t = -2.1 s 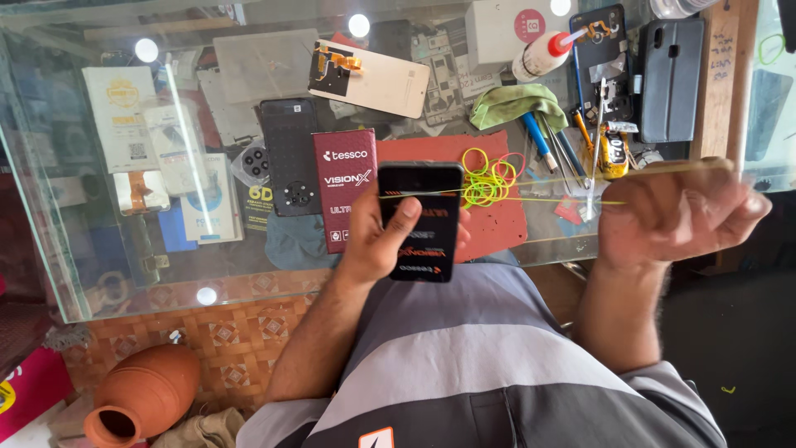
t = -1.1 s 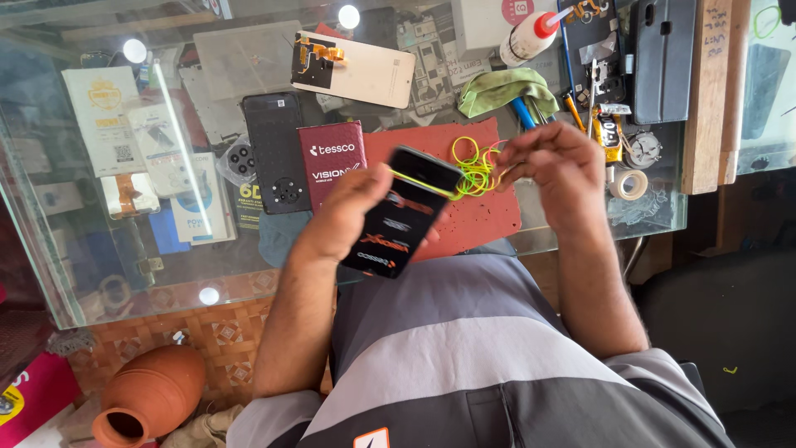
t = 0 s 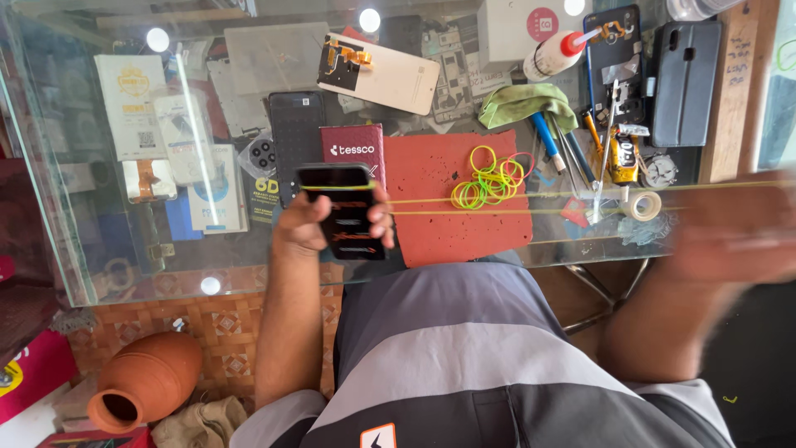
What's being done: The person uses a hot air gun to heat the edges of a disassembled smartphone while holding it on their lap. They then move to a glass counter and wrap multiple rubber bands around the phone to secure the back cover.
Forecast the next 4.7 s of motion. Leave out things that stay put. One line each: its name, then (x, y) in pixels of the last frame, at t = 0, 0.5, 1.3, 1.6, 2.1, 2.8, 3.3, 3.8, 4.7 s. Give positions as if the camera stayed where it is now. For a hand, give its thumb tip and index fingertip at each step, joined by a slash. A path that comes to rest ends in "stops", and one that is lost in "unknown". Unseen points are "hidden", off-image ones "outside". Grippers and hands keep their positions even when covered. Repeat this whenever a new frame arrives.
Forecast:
black smartphone with printed screen film: (346, 212) (406, 193) (480, 231) (506, 240) (447, 222) (427, 223) (373, 191) (420, 215) (403, 216)
yellow rubber band: (338, 188) (372, 169) hidden hidden (466, 273) (401, 262) (388, 241) (419, 259) (458, 240)
yellow rubber band: (522, 203) (518, 216) (508, 223) (498, 234) (584, 193) (446, 206) (366, 156) (421, 187) (349, 201)
green rubber band: hidden hidden hidden hidden hidden hidden (460, 185) (470, 190) (489, 234)
left hand: (328, 206)/(388, 197) (401, 192)/(416, 154) (497, 282)/(493, 201) (504, 259)/(501, 245) (373, 183)/(483, 184) (410, 194)/(451, 202) (342, 159)/(403, 153) (387, 198)/(452, 181) (390, 223)/(399, 186)
right hand: (667, 212)/(632, 214) (481, 260)/(499, 189) (502, 254)/(500, 232) (520, 247)/(548, 225) (673, 181)/(654, 150) (522, 190)/(509, 179) (474, 190)/(474, 184) (484, 184)/(480, 190) (461, 268)/(473, 210)

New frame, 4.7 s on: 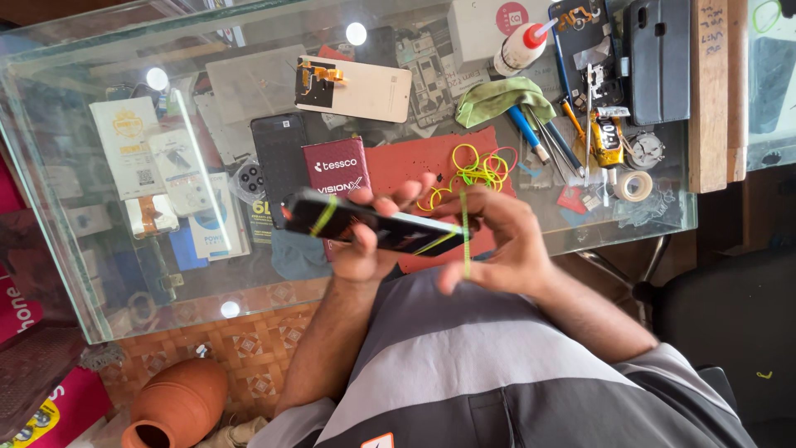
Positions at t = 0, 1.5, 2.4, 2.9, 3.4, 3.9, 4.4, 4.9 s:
black smartphone with printed screen film: (379, 225) (390, 207) (400, 203) (454, 253) (432, 221) (362, 193) (396, 226) (361, 211)
yellow rubber band: (435, 243) (374, 162) (388, 171) (426, 184) (457, 195) (360, 148) (397, 198) (355, 184)
yellow rubber band: (325, 217) (411, 269) (425, 257) (409, 262) (397, 265) (364, 243) (392, 269) (377, 256)
green rubber band: (465, 234) (511, 202) (528, 152) (459, 260) (434, 222) (362, 185) (396, 229) (363, 215)
yellow rubber band: hidden hidden hidden hidden hidden hidden (450, 224) (532, 205)
left hand: (368, 234)/(371, 197) (339, 195)/(433, 201) (364, 212)/(428, 184) (453, 266)/(441, 277) (401, 202)/(439, 230) (301, 187)/(386, 175) (342, 239)/(424, 207) (355, 238)/(398, 199)
right hand: (441, 270)/(448, 212) (707, 197)/(670, 213) (526, 150)/(563, 86) (467, 295)/(454, 241) (507, 189)/(501, 152) (455, 210)/(448, 201) (466, 209)/(465, 220) (679, 190)/(670, 186)

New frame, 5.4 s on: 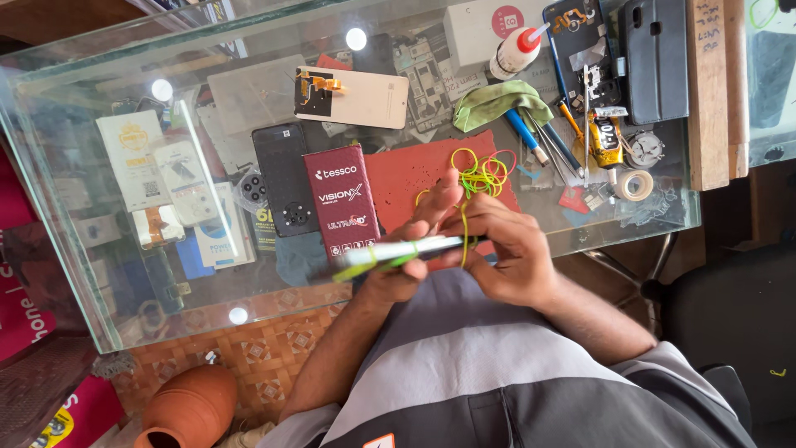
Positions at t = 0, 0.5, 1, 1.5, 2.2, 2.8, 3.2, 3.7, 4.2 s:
black smartphone with printed screen film: (400, 253) (468, 233) (484, 238) (395, 204) (468, 254) (437, 223) (436, 218) (406, 180) (405, 224)
yellow rubber band: (354, 270) (375, 269) (394, 268) (412, 267) (438, 295) (411, 280) (419, 278) (457, 213) (461, 241)
yellow rubber band: hidden hidden hidden (383, 156) (490, 241) (452, 179) (447, 166) (372, 164) (369, 220)
green rubber band: (398, 260) (431, 255) (417, 244) (402, 231) (461, 281) (424, 247) (427, 240) (430, 197) (430, 231)
yellow rubber band: (465, 231) (505, 223) (493, 203) (549, 189) (527, 246) (442, 209) (439, 201) (401, 180) (398, 224)
left hand: (419, 276)/(422, 225) (460, 277)/(448, 212) (487, 261)/(465, 211) (335, 183)/(427, 184) (460, 257)/(482, 258) (395, 187)/(467, 216) (395, 178)/(472, 202) (345, 222)/(431, 150) (286, 226)/(363, 182)
right hand: (451, 253)/(452, 234) (503, 253)/(480, 236) (485, 255)/(501, 204) (753, 199)/(713, 189) (515, 322)/(476, 189) (526, 211)/(503, 168) (482, 217)/(488, 209) (438, 256)/(480, 160) (426, 257)/(443, 180)

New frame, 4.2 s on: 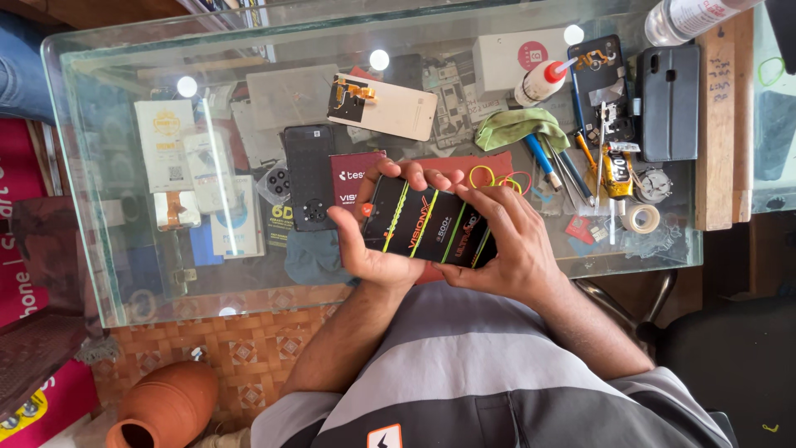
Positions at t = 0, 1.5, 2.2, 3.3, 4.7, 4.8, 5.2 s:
black smartphone with printed screen film: (429, 224) (416, 211) (427, 205) (384, 188) (434, 204) stops
yellow rubber band: (481, 245) hidden hidden (430, 204) (475, 227) stops
yellow rubber band: (396, 217) (385, 199) hidden (336, 175) (395, 189) (396, 189) (404, 188)
green rubber band: (453, 233) (438, 221) hidden (398, 194) (449, 214) stops
yellow rubber band: (423, 223) (408, 208) hidden (362, 183) (420, 200) (421, 201) (428, 201)
yellow rubber band: hidden hidden (480, 161) (389, 183) (432, 191) stops
left hand: (320, 212)/(397, 178) (367, 179)/(375, 165) (436, 194)/(433, 182) (311, 158)/(333, 149) (371, 176)/(383, 152) (373, 177)/(384, 153) (382, 177)/(392, 152)
right hand: (443, 260)/(469, 187) (434, 257)/(449, 177) (490, 160)/(500, 156) (479, 204)/(484, 202) (446, 250)/(458, 172) (448, 252)/(455, 172) (433, 247)/(463, 166)

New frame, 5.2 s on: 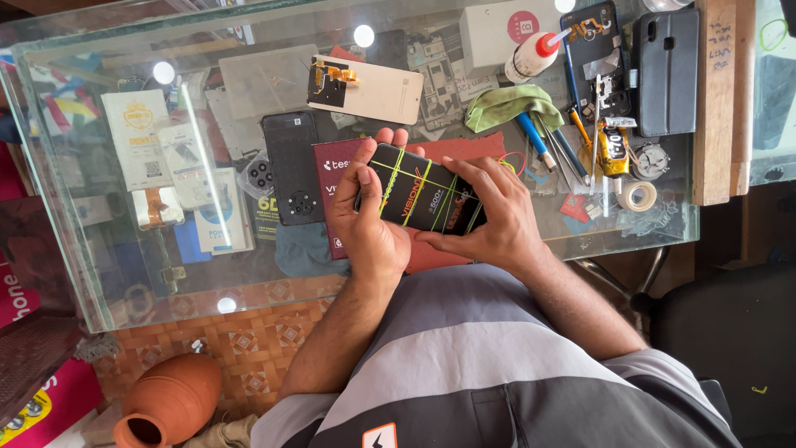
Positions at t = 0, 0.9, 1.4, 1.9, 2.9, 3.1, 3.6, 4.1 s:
black smartphone with printed screen film: (423, 193) (416, 190) (414, 190) (461, 169) (415, 211) (422, 218) (374, 194) (369, 181)
yellow rubber band: (473, 218) (465, 214) (462, 214) (504, 165) hidden hidden (340, 174) (322, 159)
yellow rubber band: (391, 179) (375, 177) (374, 177) (396, 183) hidden hidden (422, 217) (416, 199)
green rubber band: (445, 204) (446, 201) (441, 201) (466, 172) hidden hidden (364, 195) (350, 179)
yellow rubber band: (417, 192) (404, 187) (402, 187) (424, 178) hidden hidden (399, 210) (390, 191)
yellow rubber band: (425, 180) (416, 175) (416, 176) hidden hidden hidden (369, 214) (365, 201)
yellow rubber band: hidden hidden hidden hidden (463, 154) (443, 197) (382, 187) (371, 186)
left hand: (366, 168)/(376, 141) (348, 166)/(357, 138) (345, 164)/(357, 138) (352, 183)/(362, 138) (421, 209)/(411, 197) (433, 213)/(418, 186) (320, 179)/(323, 164) (299, 163)/(303, 152)
right hand: (424, 238)/(452, 153) (438, 228)/(452, 152) (439, 236)/(453, 153) (500, 180)/(502, 166) (475, 155)/(480, 150) (462, 191)/(466, 193) (479, 200)/(479, 196) (468, 208)/(470, 201)

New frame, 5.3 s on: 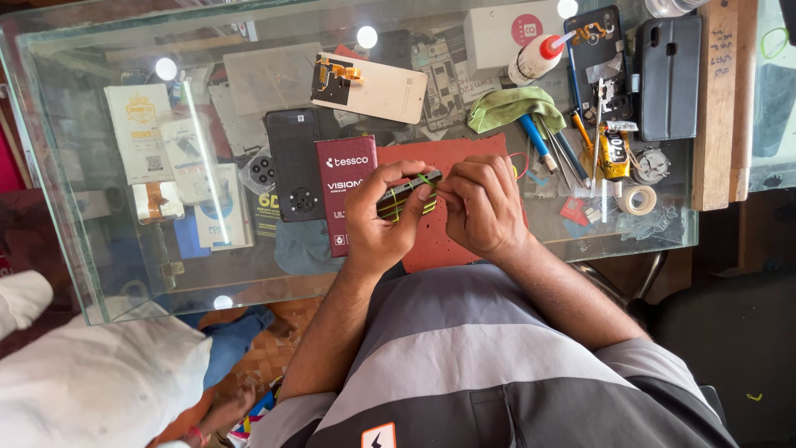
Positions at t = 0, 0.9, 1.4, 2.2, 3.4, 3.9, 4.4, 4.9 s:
black smartphone with printed screen film: (408, 195) (391, 181) (401, 187) (415, 200) (426, 206) (433, 203) (429, 193) (438, 190)
yellow rubber band: hidden (355, 148) (378, 156) (413, 177) (428, 260) (439, 253) (444, 237) (457, 232)
yellow rubber band: hidden (428, 212) (432, 230) hidden (424, 162) (428, 162) (418, 158) (425, 160)
green rubber band: hidden (376, 174) (397, 184) (425, 199) (427, 234) (437, 228) (438, 217) (449, 212)
yellow rubber band: hidden (407, 197) (421, 212) (431, 225) (426, 193) (433, 191) (429, 183) (436, 184)
yellow rubber band: hidden (382, 200) (389, 201) hidden (442, 207) (451, 201) (445, 188) (453, 182)
yellow rubber band: hidden (389, 185) (401, 188) hidden (426, 208) (435, 203) (431, 193) (439, 188)
yellow rubber band: (435, 188) (399, 171) (414, 175) hidden (406, 208) (416, 206) (414, 199) (423, 197)
left hand: (424, 184)/(416, 164) (333, 140)/(331, 128) (325, 149)/(352, 138) (393, 180)/(387, 154) (368, 177)/(464, 189) (377, 181)/(472, 194) (383, 185)/(452, 172) (395, 185)/(444, 171)
right hand: (444, 180)/(447, 180) (457, 210)/(452, 178) (464, 222)/(454, 191) (448, 240)/(449, 226) (512, 176)/(496, 162) (502, 200)/(484, 191) (441, 251)/(471, 166) (428, 240)/(473, 169)

